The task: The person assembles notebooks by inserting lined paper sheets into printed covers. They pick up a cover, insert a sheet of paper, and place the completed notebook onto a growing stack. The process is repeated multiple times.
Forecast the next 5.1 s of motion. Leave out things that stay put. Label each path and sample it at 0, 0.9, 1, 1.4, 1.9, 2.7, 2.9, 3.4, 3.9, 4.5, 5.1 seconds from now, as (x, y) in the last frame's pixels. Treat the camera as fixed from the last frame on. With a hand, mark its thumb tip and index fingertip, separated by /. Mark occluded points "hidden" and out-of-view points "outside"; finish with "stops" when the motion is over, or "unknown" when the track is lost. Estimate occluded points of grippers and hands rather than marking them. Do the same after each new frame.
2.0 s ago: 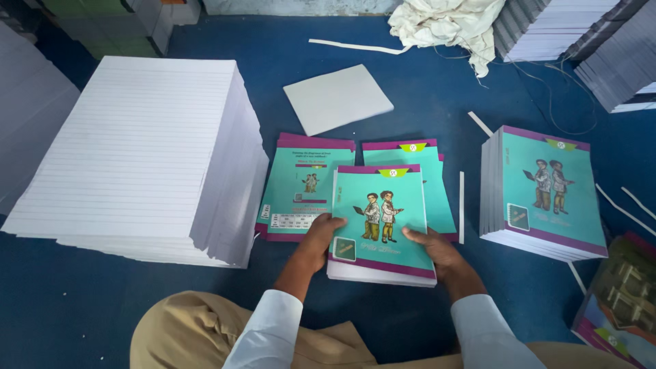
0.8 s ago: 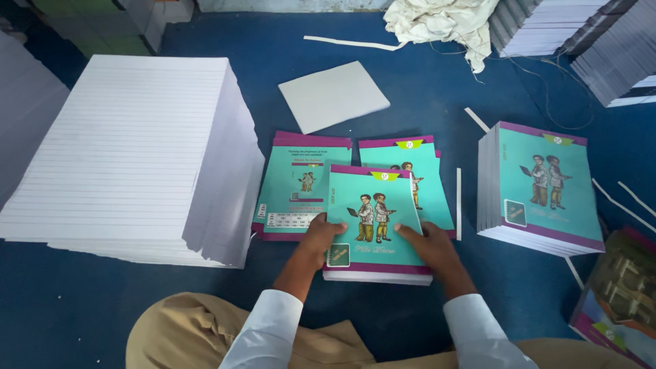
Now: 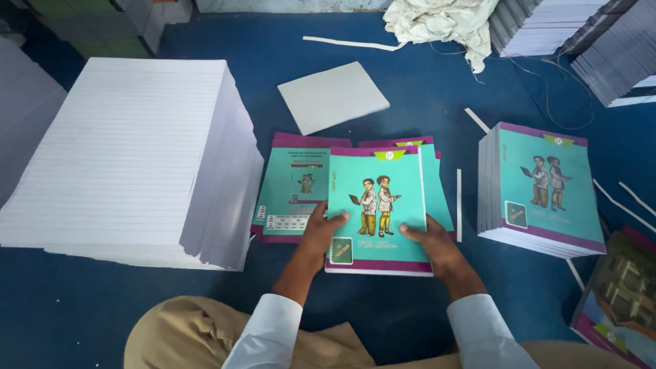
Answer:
teal-covered notebook: (376, 210) (373, 210) (372, 209) (371, 211) (373, 216) (373, 233) (374, 235) (374, 236) (377, 231) (375, 224) (371, 215)
clear plastic sheet: hidden hidden hidden hidden hidden (335, 108) (336, 109) (345, 112) (363, 118) (390, 97) (407, 125)
left hand: (348, 216)/(340, 202) (351, 225)/(346, 210) (350, 225)/(346, 210) (350, 224)/(348, 210) (352, 229)/(345, 216) (350, 247)/(343, 236) (352, 246)/(348, 233) (354, 247)/(349, 232) (355, 244)/(350, 231) (355, 235)/(349, 224) (354, 225)/(348, 214)
right hand: (398, 227)/(409, 215) (394, 230)/(404, 218) (393, 229)/(404, 216) (398, 230)/(408, 228) (395, 185)/(401, 174) (368, 142)/(353, 118) (364, 140)/(347, 118) (360, 138)/(351, 136) (372, 123)/(362, 116) (413, 86)/(422, 86) (425, 121)/(440, 128)

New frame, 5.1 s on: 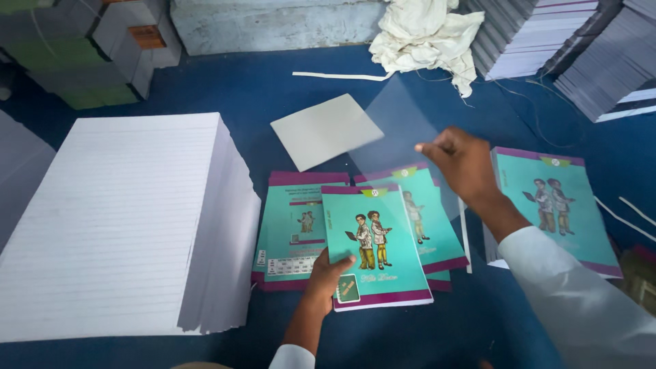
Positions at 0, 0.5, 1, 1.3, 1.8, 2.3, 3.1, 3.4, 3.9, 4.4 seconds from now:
teal-covered notebook: (373, 244) (372, 242) (373, 242) (373, 242) (372, 242) (371, 243) (372, 242) (372, 241) (377, 238) (393, 227)
clear plastic sheet: (403, 154) (384, 216) (412, 231) (406, 240) (391, 249) (380, 244) (374, 242) (373, 240) (377, 238) hidden
left hand: (356, 257)/(349, 244) (355, 256)/(348, 243) (355, 254)/(348, 241) (355, 254)/(349, 241) (356, 253)/(347, 241) (346, 242)/(339, 242) (353, 254)/(347, 243) (353, 254)/(348, 240) (355, 253)/(351, 238) (369, 247)/(366, 225)
right hand: (420, 149)/(436, 154) (405, 213)/(402, 202) (429, 243)/(425, 244) (430, 239)/(427, 228) (428, 245)/(417, 239) (424, 243)/(414, 235) (426, 243)/(418, 224) (426, 248)/(418, 231) (435, 234)/(431, 229) (426, 224)/(420, 218)

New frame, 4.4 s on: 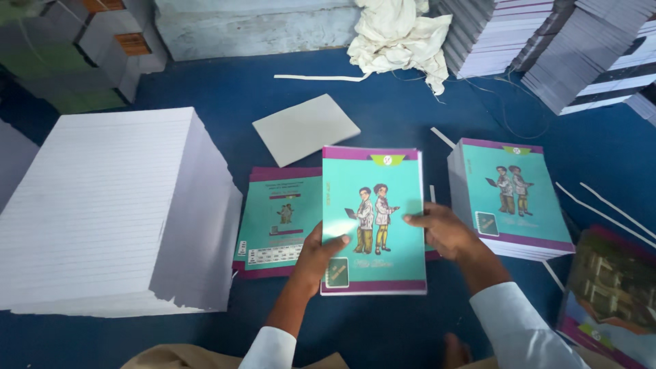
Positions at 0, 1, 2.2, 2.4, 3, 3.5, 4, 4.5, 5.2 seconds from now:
teal-covered notebook: (373, 219) (390, 199) stops
left hand: (349, 239)/(347, 219) (358, 217)/(345, 197) (363, 198)/(333, 171) (365, 196)/(345, 176) (362, 194)/(348, 180) (365, 194)/(351, 178) (366, 199)/(340, 175) (365, 197)/(346, 180) (365, 199)/(342, 175)
right hand: (404, 216)/(400, 211) (414, 208)/(419, 187) (417, 201)/(422, 181) (418, 202)/(420, 186) (417, 199)/(424, 182) (410, 200)/(420, 185) (413, 201)/(419, 185) (412, 202)/(423, 186) (418, 203)/(432, 173)

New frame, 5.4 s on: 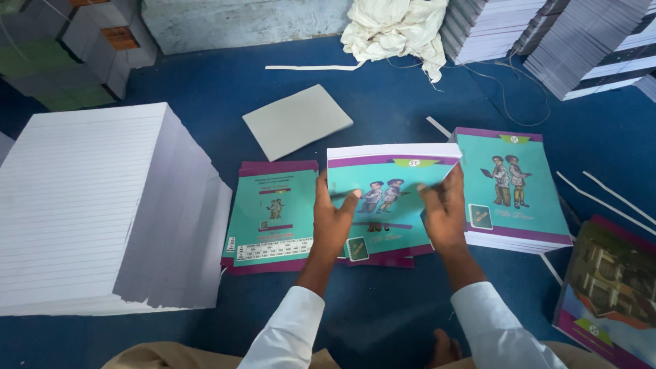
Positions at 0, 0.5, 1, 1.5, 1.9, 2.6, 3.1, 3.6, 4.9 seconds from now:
teal-covered notebook: (388, 190) (389, 190) (389, 190) (386, 190) (387, 190) (369, 222) (352, 203) (327, 189) (362, 225)
left hand: (358, 192)/(334, 167) (361, 191)/(335, 165) (357, 191)/(339, 175) (356, 192)/(333, 173) (355, 194)/(344, 184) (343, 220)/(336, 202) (321, 210)/(307, 188) (303, 203)/(284, 181) (264, 191)/(298, 201)
right hand: (422, 190)/(447, 152) (426, 185)/(456, 154) (412, 188)/(423, 167) (409, 188)/(419, 165) (411, 185)/(418, 168) (395, 198)/(396, 185) (421, 188)/(408, 198) (453, 184)/(378, 183) (421, 214)/(411, 203)

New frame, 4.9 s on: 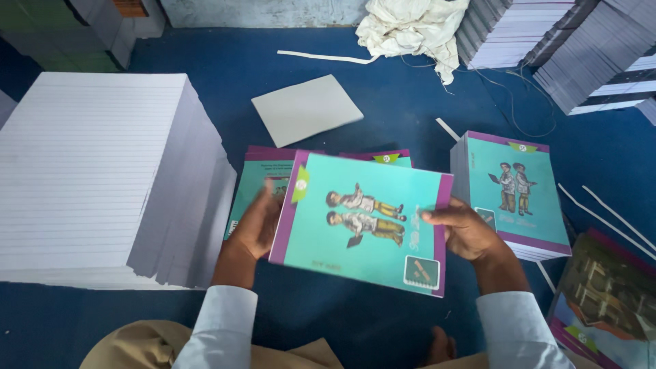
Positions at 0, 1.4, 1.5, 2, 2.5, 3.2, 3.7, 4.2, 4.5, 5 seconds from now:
teal-covered notebook: (363, 220) (380, 194) (380, 195) (382, 194) stops
left hand: (268, 177)/(300, 190) (328, 199)/(317, 179) (327, 200)/(314, 177) (330, 193)/(315, 170) (326, 192)/(318, 177) (330, 192)/(310, 169) (325, 191)/(319, 176) (333, 192)/(317, 173) stops
right hand: (423, 214)/(412, 202) (425, 204)/(430, 189) (427, 204)/(433, 188) (435, 201)/(436, 189) (429, 200)/(433, 189) (433, 204)/(436, 191) (438, 197)/(438, 186) (437, 200)/(436, 189) (436, 200)/(434, 191) (459, 190)/(465, 159)

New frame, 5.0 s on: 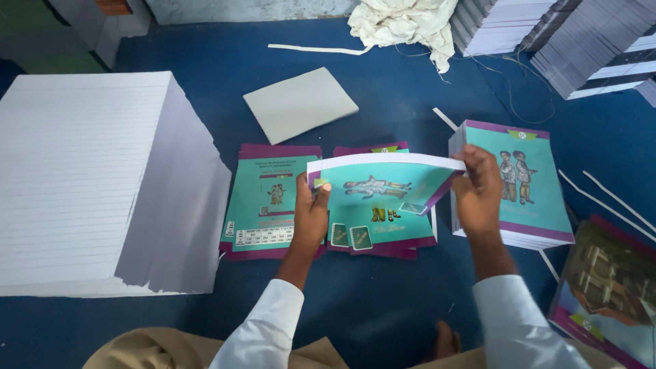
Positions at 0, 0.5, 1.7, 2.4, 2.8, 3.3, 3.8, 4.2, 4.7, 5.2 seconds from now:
teal-covered notebook: (382, 184) (378, 184) (398, 169) (473, 167) (513, 160) (504, 172) (494, 179) stops
left hand: (327, 184)/(318, 168) (329, 184)/(318, 166) (300, 177)/(314, 186) (415, 179)/(413, 168) (456, 159)/(451, 153) (455, 171)/(453, 167) (447, 176)/(446, 172) stops
right hand: (459, 181)/(464, 149) (403, 180)/(402, 152) (437, 164)/(431, 152) (514, 181)/(509, 177) (559, 174)/(546, 172) (546, 183)/(537, 185) (529, 188)/(524, 193) (529, 190)/(529, 192) stops

